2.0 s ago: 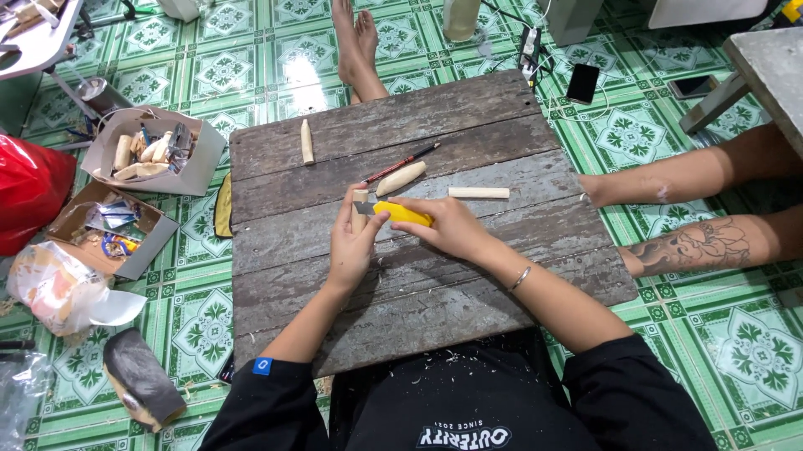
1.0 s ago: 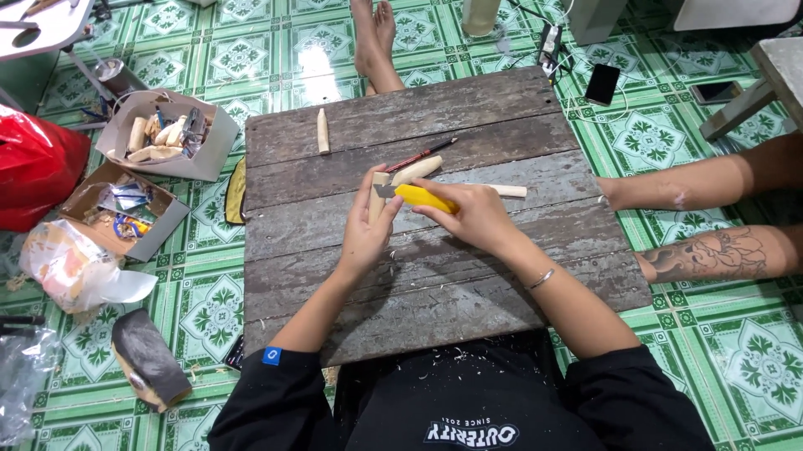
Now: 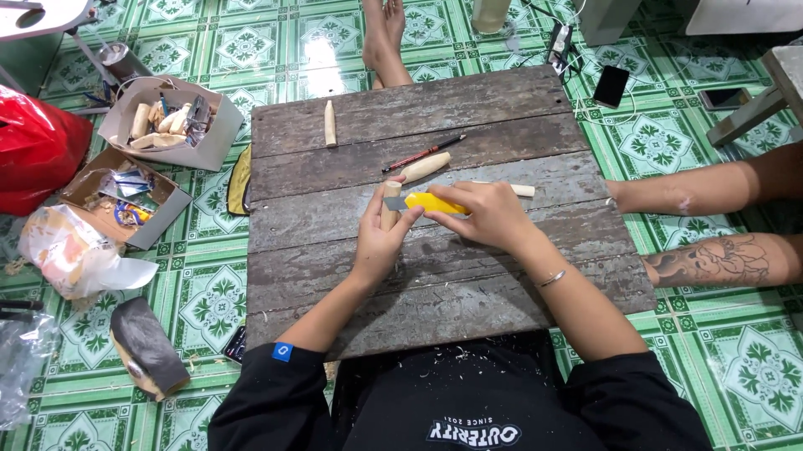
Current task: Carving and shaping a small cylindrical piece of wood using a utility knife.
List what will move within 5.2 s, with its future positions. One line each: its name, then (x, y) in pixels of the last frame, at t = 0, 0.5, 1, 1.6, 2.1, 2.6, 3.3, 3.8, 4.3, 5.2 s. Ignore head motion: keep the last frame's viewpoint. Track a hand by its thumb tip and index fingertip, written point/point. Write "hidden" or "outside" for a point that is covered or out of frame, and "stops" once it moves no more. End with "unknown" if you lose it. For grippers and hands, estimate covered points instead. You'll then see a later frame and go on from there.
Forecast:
yellow utility knife: (428, 203) (417, 199) (416, 194) (434, 198) (427, 194) (436, 197) (430, 199) (435, 186) (433, 185) (421, 188)
short thick wooden cylinder: (390, 205) (384, 199) (379, 200) (394, 200) (389, 197) (397, 195) (392, 201) (350, 181) (335, 171) (362, 191)
left hand: (424, 206)/(404, 170) (410, 195)/(390, 169) (405, 188)/(388, 172) (429, 199)/(403, 165) (417, 191)/(394, 166) (428, 197)/(401, 159) (426, 201)/(406, 171) (351, 182)/(349, 163) (350, 182)/(344, 152) (347, 171)/(369, 163)
right hand: (432, 213)/(428, 191) (418, 213)/(417, 190) (416, 208)/(419, 185) (433, 208)/(430, 186) (425, 205)/(425, 182) (435, 208)/(431, 187) (430, 212)/(426, 189) (430, 200)/(430, 171) (430, 201)/(430, 172) (427, 205)/(422, 175)

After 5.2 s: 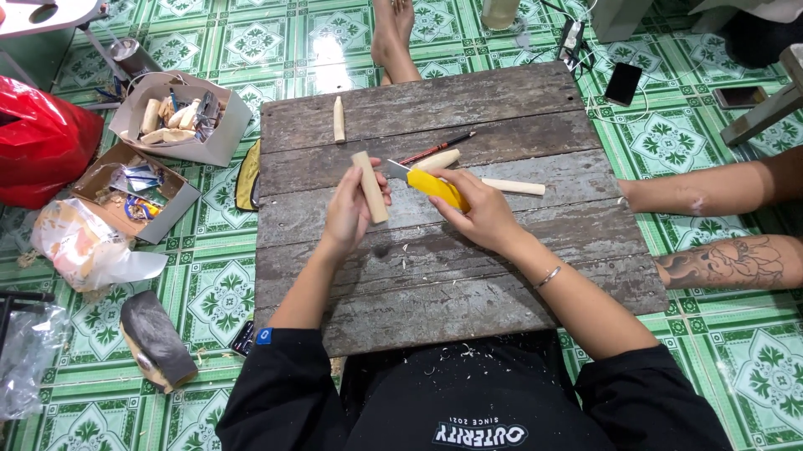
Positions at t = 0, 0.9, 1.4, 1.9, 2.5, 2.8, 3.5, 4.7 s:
yellow utility knife: (429, 185) (426, 198) (430, 204) (430, 200) (430, 204) (428, 192) (455, 168) (433, 200)
short thick wooden cylinder: (370, 188) (387, 183) (393, 186) (388, 184) (391, 187) (385, 190) (388, 189) (395, 195)
left hand: (355, 168)/(377, 159) (419, 201)/(399, 157) (419, 215)/(396, 163) (420, 209)/(388, 161) (417, 212)/(391, 162) (418, 193)/(399, 164) (411, 196)/(394, 165) (424, 206)/(401, 160)
right hand: (435, 202)/(431, 172) (430, 210)/(424, 186) (435, 216)/(430, 193) (431, 211)/(428, 188) (433, 215)/(430, 193) (426, 208)/(425, 183) (446, 184)/(452, 158) (433, 212)/(430, 189)

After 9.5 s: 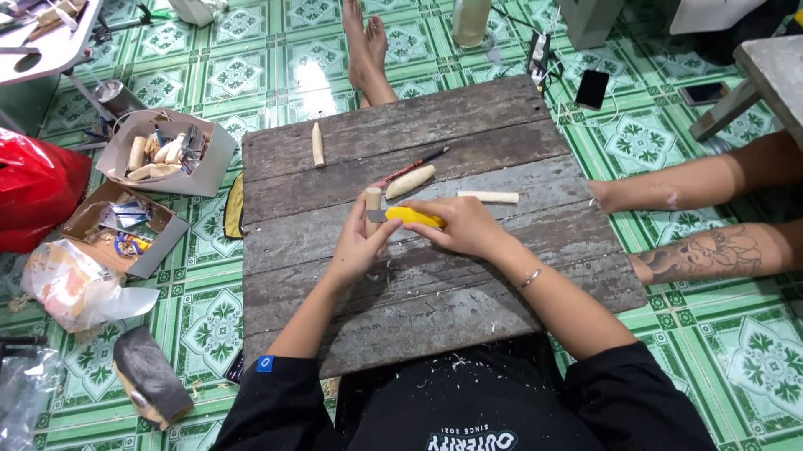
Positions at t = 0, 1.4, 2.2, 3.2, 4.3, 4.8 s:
left hand: (404, 221)/(385, 180) (411, 222)/(387, 179) (406, 220)/(390, 186) (394, 203)/(376, 186) (394, 205)/(375, 184) (404, 213)/(378, 176)

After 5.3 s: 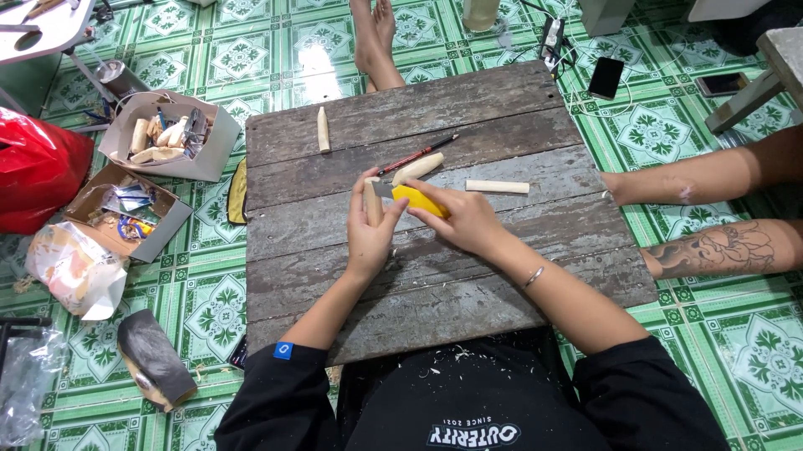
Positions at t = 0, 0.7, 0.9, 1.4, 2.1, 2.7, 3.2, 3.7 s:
left hand: (406, 200)/(376, 170) (408, 202)/(390, 175) (414, 211)/(399, 181) (410, 203)/(392, 171) (404, 195)/(390, 177) (410, 208)/(394, 180) (409, 212)/(378, 172) (398, 202)/(386, 183)

